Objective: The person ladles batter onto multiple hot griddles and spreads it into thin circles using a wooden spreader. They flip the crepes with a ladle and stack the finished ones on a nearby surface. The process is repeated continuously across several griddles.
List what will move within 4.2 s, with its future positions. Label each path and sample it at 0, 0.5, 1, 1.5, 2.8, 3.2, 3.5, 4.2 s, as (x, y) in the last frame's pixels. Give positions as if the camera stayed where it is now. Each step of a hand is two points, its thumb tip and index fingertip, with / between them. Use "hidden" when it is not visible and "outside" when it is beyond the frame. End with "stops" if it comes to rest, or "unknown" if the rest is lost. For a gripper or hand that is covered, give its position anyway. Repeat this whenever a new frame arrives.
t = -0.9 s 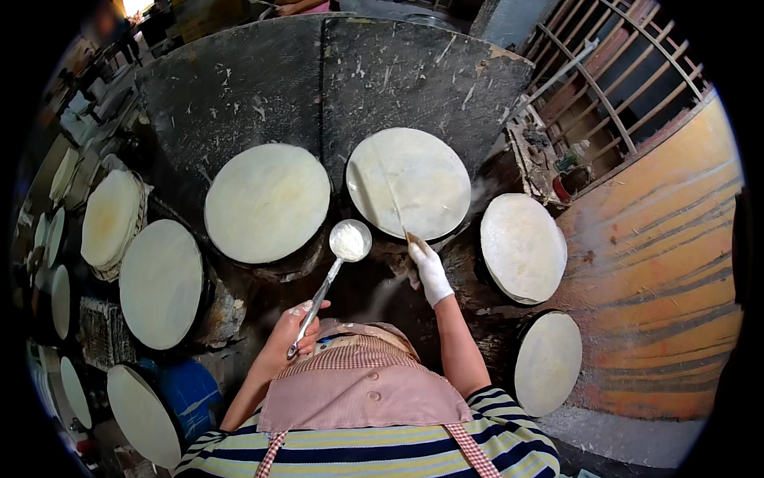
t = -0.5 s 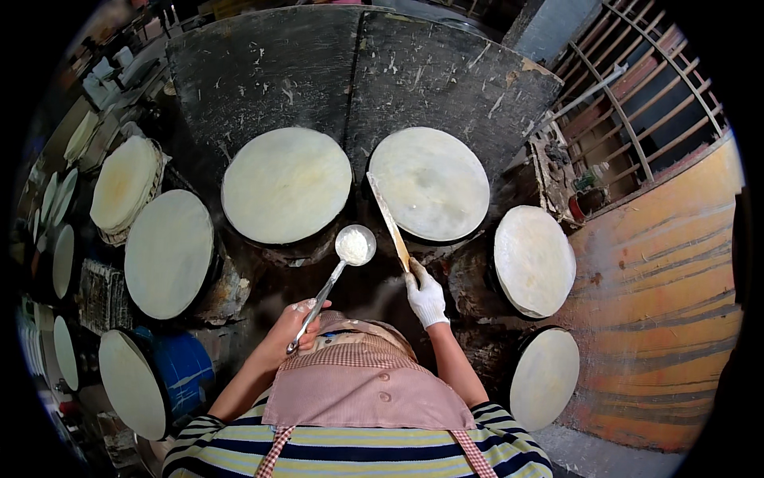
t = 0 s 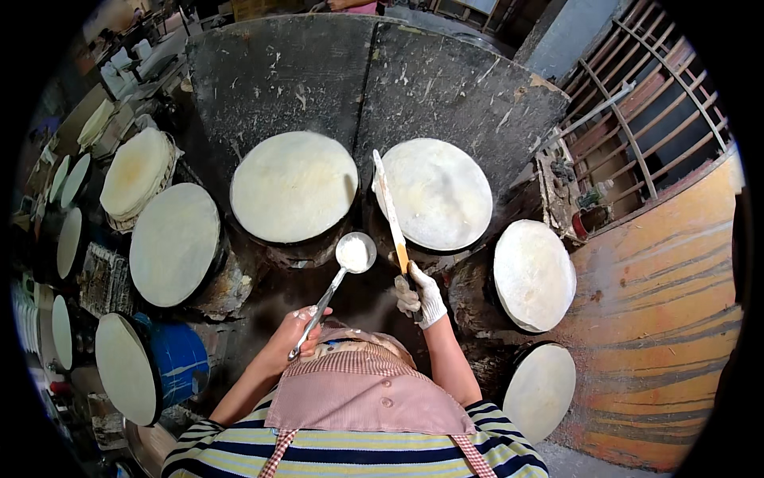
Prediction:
metal ladle: (337, 281) (344, 280) (348, 282) (351, 277) (351, 279) (351, 282) (352, 278) (371, 287)
long wooden spatula: (392, 217) (412, 219) (392, 232) (394, 228) (444, 208) (471, 213) (455, 206) (490, 264)
left hand: (311, 313)/(328, 316) (315, 312)/(333, 315) (322, 311)/(339, 317) (325, 304)/(341, 310) (323, 305)/(340, 311) (323, 300)/(336, 309) (319, 296)/(331, 305) (336, 303)/(348, 312)
right hand: (415, 264)/(402, 280) (432, 264)/(428, 257) (417, 281)/(420, 265) (417, 272)/(409, 268) (455, 262)/(443, 253) (465, 248)/(474, 244) (451, 242)/(455, 238) (499, 320)/(506, 303)

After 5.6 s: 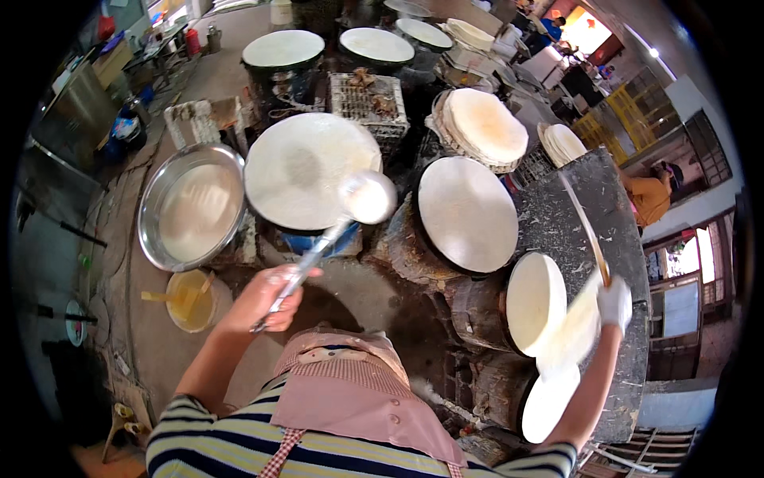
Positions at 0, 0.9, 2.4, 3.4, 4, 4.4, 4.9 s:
metal ladle: (325, 243) (165, 229) (176, 226) (184, 229) (174, 237) (165, 250) (173, 245)
long wooden spatula: (587, 229) (542, 151) (380, 111) (411, 56) (461, 63) (439, 121) (306, 119)
thin round crepe: (571, 331) (482, 129) (475, 111) (475, 111) (475, 111) hidden hidden
thin round crepe: (312, 170) (312, 170) (306, 162) (345, 110) (497, 96) (489, 120) (464, 106)
left hand: (290, 273)/(315, 276) (150, 259)/(164, 245) (166, 247)/(180, 239) (173, 248)/(186, 241) (162, 262)/(175, 251) (153, 275)/(166, 263) (171, 265)/(180, 258)
right hand: (604, 289)/(607, 289) (520, 152)/(519, 157) (384, 163)/(395, 171) (423, 112)/(425, 118) (506, 93)/(509, 88) (468, 150)/(470, 143) (342, 175)/(341, 159)

